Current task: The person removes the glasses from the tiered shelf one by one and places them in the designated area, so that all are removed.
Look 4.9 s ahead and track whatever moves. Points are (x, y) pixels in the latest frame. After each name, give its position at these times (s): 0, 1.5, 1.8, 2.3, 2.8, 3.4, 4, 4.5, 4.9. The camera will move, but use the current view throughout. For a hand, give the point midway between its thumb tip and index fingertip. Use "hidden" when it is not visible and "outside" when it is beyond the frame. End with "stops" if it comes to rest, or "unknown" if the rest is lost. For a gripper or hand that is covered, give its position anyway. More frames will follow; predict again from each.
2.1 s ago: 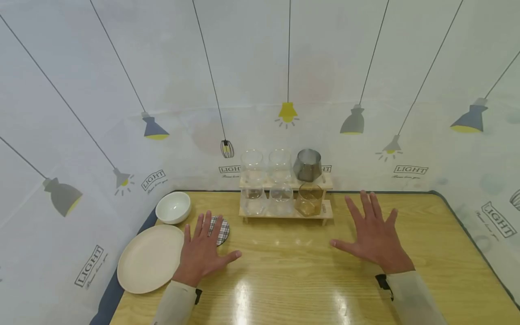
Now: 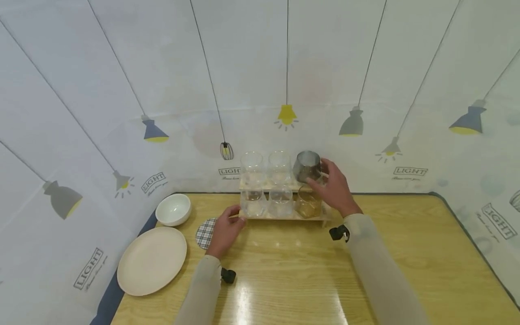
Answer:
smoky gray faceted glass: (306, 167) (317, 166) (315, 175) (296, 201) (275, 232) (257, 243) stops
right hand: (312, 168) (320, 167) (319, 175) (299, 200) (278, 228) (259, 238) (254, 239) (260, 228) (276, 192)

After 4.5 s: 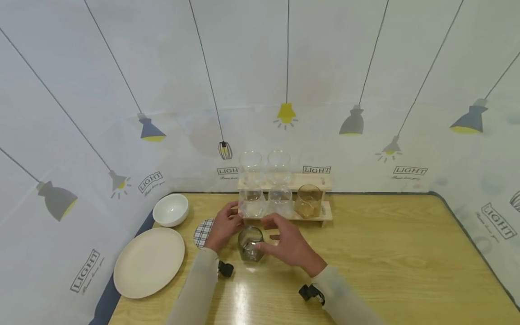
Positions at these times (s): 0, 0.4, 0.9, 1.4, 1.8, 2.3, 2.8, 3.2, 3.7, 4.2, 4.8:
clear faceted glass: (279, 165) (279, 165) (279, 165) (279, 165) (282, 161) (287, 166) (286, 202) (286, 228) (284, 241) stops
right hand: (260, 229) (275, 192) (283, 160) (278, 162) (282, 158) (287, 163) (287, 197) (287, 222) (285, 234) (284, 235) (282, 215)

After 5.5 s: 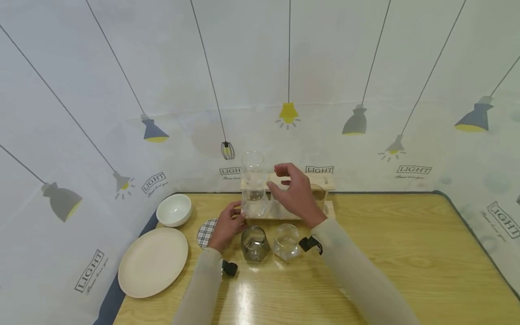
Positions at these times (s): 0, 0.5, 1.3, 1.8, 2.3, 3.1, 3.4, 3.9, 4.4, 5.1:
clear faceted glass: (254, 165) (254, 165) (257, 164) (269, 167) (289, 188) (326, 235) (326, 241) (324, 243) stops
right hand: (271, 175) (260, 162) (259, 163) (272, 164) (291, 185) (324, 230) (324, 236) (322, 239) (326, 216) (313, 195)

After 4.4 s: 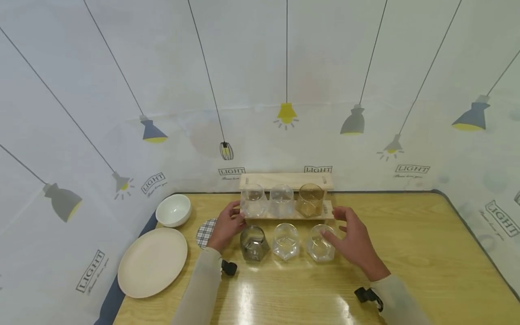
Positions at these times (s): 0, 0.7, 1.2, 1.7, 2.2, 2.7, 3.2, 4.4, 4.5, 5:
amber faceted glass: (310, 200) (310, 200) (308, 200) (311, 199) (304, 210) (285, 232) (265, 256) (248, 279) stops
right hand: (324, 216) (312, 195) (308, 195) (310, 193) (300, 205) (283, 224) (263, 248) (246, 273) (247, 272) (254, 258)

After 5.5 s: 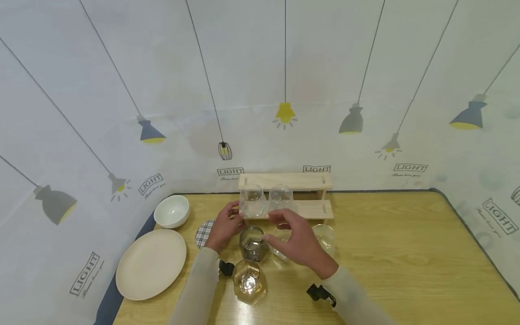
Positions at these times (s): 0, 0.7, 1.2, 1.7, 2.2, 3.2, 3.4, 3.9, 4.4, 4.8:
clear faceted glass: (281, 199) (281, 199) (281, 201) (283, 200) (287, 204) (294, 262) (290, 270) (286, 275) stops
right hand: (267, 223) (281, 190) (280, 194) (282, 193) (284, 198) (291, 254) (288, 261) (285, 267) (284, 270) (285, 261)

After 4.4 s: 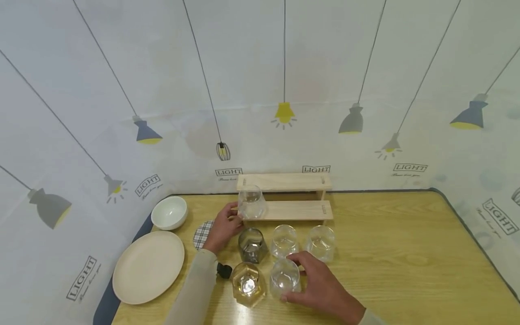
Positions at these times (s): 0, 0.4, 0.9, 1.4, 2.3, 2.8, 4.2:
clear faceted glass: (252, 202) (252, 202) (252, 202) (252, 202) (251, 203) (251, 203) (305, 238)
right hand: (283, 272) (285, 263) (277, 233) (262, 202) (250, 194) (251, 195) (299, 229)

